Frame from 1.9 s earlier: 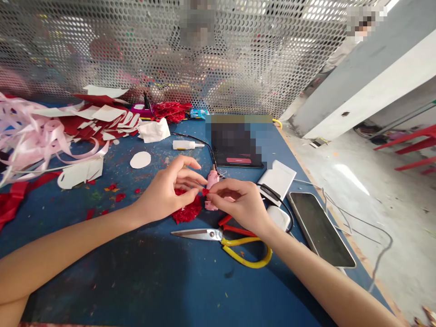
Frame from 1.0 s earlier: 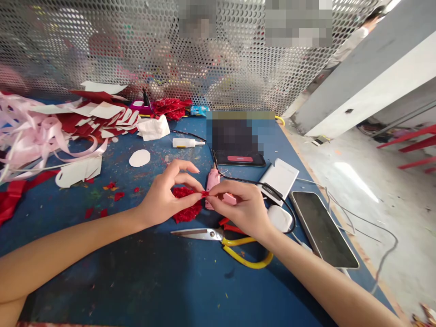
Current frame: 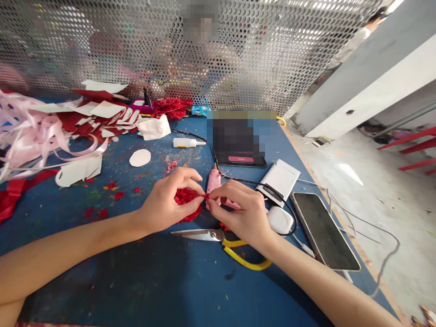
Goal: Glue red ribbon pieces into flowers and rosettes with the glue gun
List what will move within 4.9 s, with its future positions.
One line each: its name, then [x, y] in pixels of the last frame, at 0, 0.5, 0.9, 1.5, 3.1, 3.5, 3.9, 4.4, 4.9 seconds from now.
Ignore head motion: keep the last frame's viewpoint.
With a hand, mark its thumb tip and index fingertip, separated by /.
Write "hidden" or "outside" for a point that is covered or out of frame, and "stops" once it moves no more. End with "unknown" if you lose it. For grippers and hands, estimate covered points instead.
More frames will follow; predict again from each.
pink hot glue gun: [215, 183] [215, 183] [215, 183] [215, 183] [215, 183] [215, 183] [228, 203] [219, 218] [204, 235]
small folded red ribbon piece: [206, 196] [206, 195] [206, 195] [198, 189] [118, 184] [119, 186] [155, 203] [163, 198] [167, 198]
left hand: [199, 196]/[200, 180] [199, 194]/[199, 181] [200, 194]/[199, 183] [190, 187]/[188, 174] [113, 181]/[111, 184] [117, 185]/[119, 182] [157, 204]/[154, 201] [164, 197]/[163, 195] [165, 197]/[159, 185]
right hand: [212, 198]/[210, 202] [212, 197]/[207, 196] [212, 198]/[209, 202] [212, 196]/[209, 192] [228, 194]/[225, 179] unknown

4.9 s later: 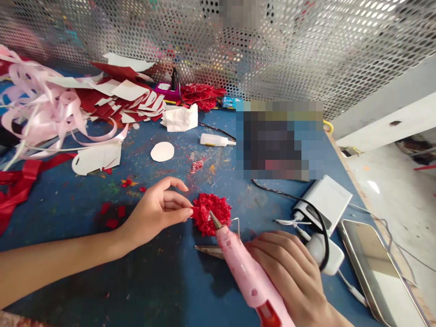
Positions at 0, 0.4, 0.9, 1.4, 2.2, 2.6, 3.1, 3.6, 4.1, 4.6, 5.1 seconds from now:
pink hot glue gun: [251, 277] [237, 276] [235, 276] [259, 226] [261, 223] stops
small folded red ribbon piece: [195, 211] [197, 213] [198, 214] [196, 216] [200, 238] [202, 234] [200, 244] [196, 250] hidden hidden hidden
left hand: [194, 210]/[184, 191] [195, 213]/[184, 190] [197, 213]/[184, 191] [194, 213]/[182, 190] [198, 236]/[187, 205] [193, 237]/[189, 212] [191, 242]/[188, 225] [189, 254]/[188, 261] [166, 200]/[178, 207] [170, 191]/[175, 186] [171, 190]/[176, 189]
right hand: [266, 261]/[245, 252] [255, 259]/[237, 253] [250, 254]/[237, 255] [265, 233]/[257, 217] [207, 240]/[201, 243] [210, 235]/[206, 243] [208, 244]/[204, 252] [202, 253]/[206, 267] [222, 211]/[216, 214] [213, 203]/[210, 210] [216, 202]/[214, 211]

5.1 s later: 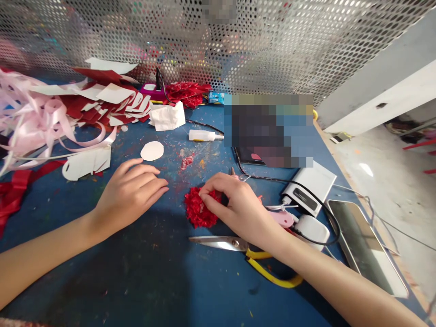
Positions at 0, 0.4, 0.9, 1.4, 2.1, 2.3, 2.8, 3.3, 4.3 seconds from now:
small folded red ribbon piece: hidden hidden [183, 214] [185, 214] [188, 214] [186, 219] [187, 221] [186, 221] [187, 226]
left hand: [161, 186]/[167, 184] [167, 193]/[176, 192] [176, 214]/[176, 215] [173, 200]/[169, 199] [179, 218]/[183, 207] [180, 222]/[181, 218] [179, 225]/[181, 222] [179, 224]/[182, 225] [180, 230]/[184, 232]
right hand: [205, 193]/[203, 201] [198, 197]/[197, 205] [189, 205]/[190, 215] [197, 196]/[198, 206] [191, 203]/[192, 214] [187, 208]/[188, 217] [186, 212]/[187, 220] [186, 214]/[188, 222] [186, 215]/[185, 225]

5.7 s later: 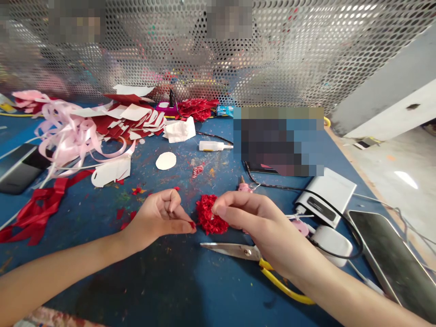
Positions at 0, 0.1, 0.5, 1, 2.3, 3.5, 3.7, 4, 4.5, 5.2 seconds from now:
pink hot glue gun: [272, 211] [272, 211] [272, 211] [272, 211] [255, 212] [217, 312] [214, 305] [213, 302] [212, 303] [216, 307]
red ribbon rosette: [213, 214] [213, 214] [213, 214] [213, 214] [175, 262] stops
small folded red ribbon piece: [193, 224] [192, 224] [196, 228] [248, 180] [231, 276] stops
left hand: [193, 228]/[169, 210] [193, 226]/[168, 213] [196, 232]/[173, 214] [187, 210]/[192, 216] [164, 284]/[170, 249] [156, 281]/[170, 267] stops
right hand: [213, 203]/[214, 213] [210, 208]/[211, 217] [201, 229]/[195, 232] [247, 181]/[249, 186] [273, 222]/[256, 203] [224, 305]/[212, 302] [218, 297]/[210, 296] [217, 295]/[209, 298] [215, 296]/[214, 304] [218, 305]/[216, 306]

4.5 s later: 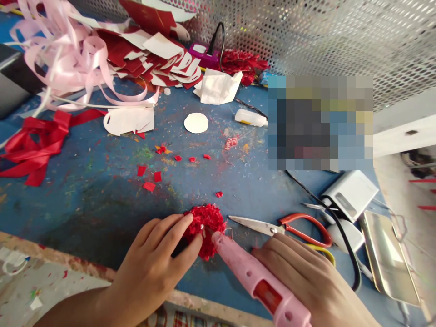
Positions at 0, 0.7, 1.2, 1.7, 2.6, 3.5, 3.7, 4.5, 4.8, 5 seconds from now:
pink hot glue gun: [256, 277] [258, 281] [262, 286] [258, 287] [257, 284] [254, 287] [254, 290] [316, 289] [261, 165] [256, 157]
right hand: [264, 273]/[264, 280] [264, 280]/[263, 281] [266, 291]/[265, 292] [267, 288]/[267, 292] [263, 281]/[267, 289] [270, 285]/[255, 271] [276, 284]/[253, 267] [309, 276]/[284, 254] [270, 173]/[265, 166] [267, 183]/[256, 170]

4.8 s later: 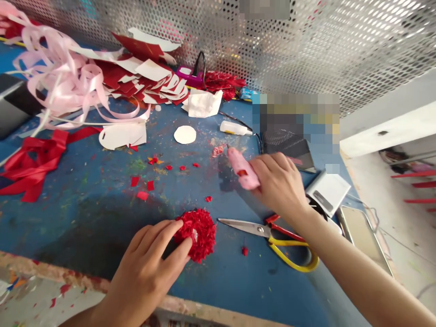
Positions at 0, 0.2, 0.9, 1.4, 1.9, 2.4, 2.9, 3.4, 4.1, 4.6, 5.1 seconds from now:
small folded red ribbon piece: [245, 251] [245, 251] [247, 259] [226, 240] [197, 233] [198, 234] [197, 234] [198, 230] hidden hidden hidden
small folded red ribbon piece: [196, 164] [196, 164] [196, 164] [196, 164] [196, 164] [196, 164] [196, 164] [196, 164] [195, 161] [220, 216] [224, 248]
left hand: [179, 249]/[191, 238] [181, 250]/[193, 239] [183, 258]/[191, 243] [182, 257]/[188, 241] [181, 256]/[187, 240] [181, 256]/[187, 241] [181, 255]/[187, 240] [182, 256]/[187, 241] [180, 265]/[189, 255] [185, 277]/[189, 256] [199, 292]/[205, 272]
right hand: [251, 177]/[246, 170] [248, 186]/[238, 175] [257, 251]/[251, 260] [236, 241]/[238, 249] [204, 233]/[201, 235] [205, 233]/[201, 238] [205, 232]/[203, 241] [205, 227]/[206, 236] [199, 159]/[198, 164] [222, 218]/[221, 220] [233, 249]/[229, 252]

